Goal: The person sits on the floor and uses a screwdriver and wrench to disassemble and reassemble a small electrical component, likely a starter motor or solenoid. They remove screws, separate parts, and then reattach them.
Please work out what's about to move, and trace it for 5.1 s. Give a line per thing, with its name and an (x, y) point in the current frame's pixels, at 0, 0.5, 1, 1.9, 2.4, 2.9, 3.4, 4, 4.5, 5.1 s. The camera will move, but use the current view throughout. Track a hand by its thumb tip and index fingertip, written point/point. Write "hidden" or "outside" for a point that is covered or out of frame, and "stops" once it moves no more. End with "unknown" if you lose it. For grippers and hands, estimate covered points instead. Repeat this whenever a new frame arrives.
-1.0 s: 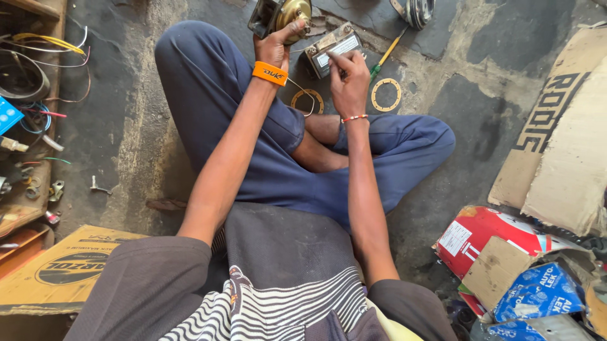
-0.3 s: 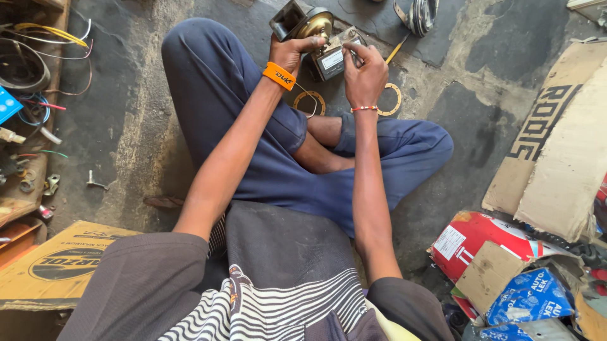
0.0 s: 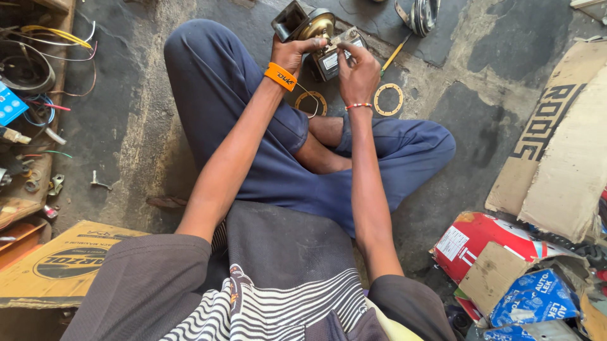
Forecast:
brass and black vehicle horn: (307, 27) (308, 25) (308, 25) (316, 17) (313, 20) (339, 131) (341, 152) (335, 154) stops
thin black wire: hidden hidden hidden (341, 46) (373, 38) (385, 41) (378, 46) (374, 56) (382, 39) (377, 37)
left hand: (323, 43)/(315, 26) (323, 43)/(316, 27) (324, 42)/(317, 26) (327, 36)/(326, 19) (316, 21)/(313, 10) (349, 120)/(332, 102) (352, 157)/(345, 131) (377, 63)/(377, 64) (375, 40)/(365, 55) (374, 41)/(373, 49)
right hand: (341, 50)/(343, 45) (336, 50)/(338, 38) (333, 45)/(335, 40) (340, 48)/(341, 44) (375, 43)/(369, 40) (397, 51)/(393, 45) (355, 80)/(359, 70) (373, 55)/(374, 53) (410, 28)/(398, 31) (387, 38)/(383, 47)

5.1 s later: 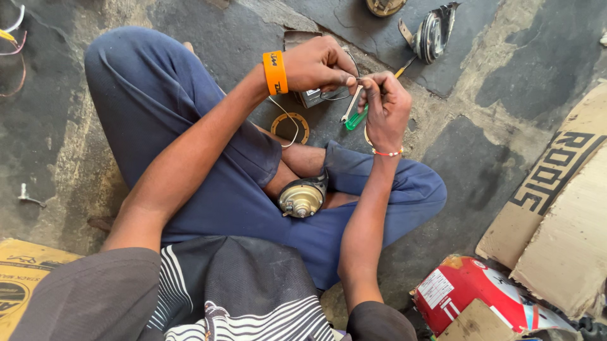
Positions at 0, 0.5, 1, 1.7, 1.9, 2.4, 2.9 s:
left hand: (351, 86)/(351, 91) (346, 86)/(346, 94) (349, 86)/(340, 96) stops
right hand: (368, 79)/(364, 88) (366, 88)/(376, 71) (370, 83)/(360, 95) (367, 86)/(362, 91) (382, 78)/(367, 97) (363, 84)/(362, 91) (368, 83)/(369, 74)

